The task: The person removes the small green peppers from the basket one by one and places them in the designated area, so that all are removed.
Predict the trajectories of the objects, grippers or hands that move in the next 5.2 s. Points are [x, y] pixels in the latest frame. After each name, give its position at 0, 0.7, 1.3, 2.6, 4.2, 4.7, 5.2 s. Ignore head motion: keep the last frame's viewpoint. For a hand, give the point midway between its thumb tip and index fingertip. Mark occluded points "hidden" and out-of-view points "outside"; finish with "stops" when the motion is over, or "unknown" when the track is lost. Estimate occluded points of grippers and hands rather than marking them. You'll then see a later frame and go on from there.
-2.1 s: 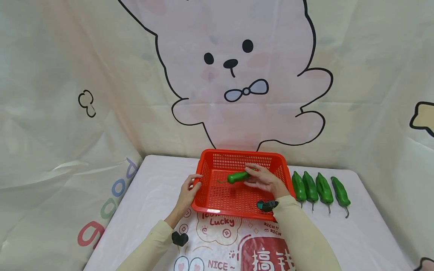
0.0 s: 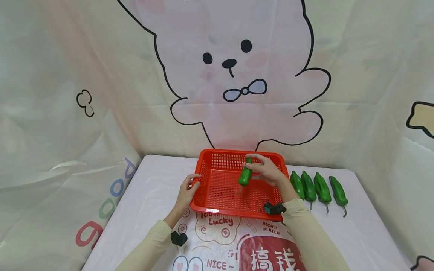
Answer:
small green pepper: [246, 172] [253, 169] [261, 171] [317, 181] hidden hidden [351, 194]
right hand: [250, 161] [256, 159] [264, 160] [324, 171] unknown

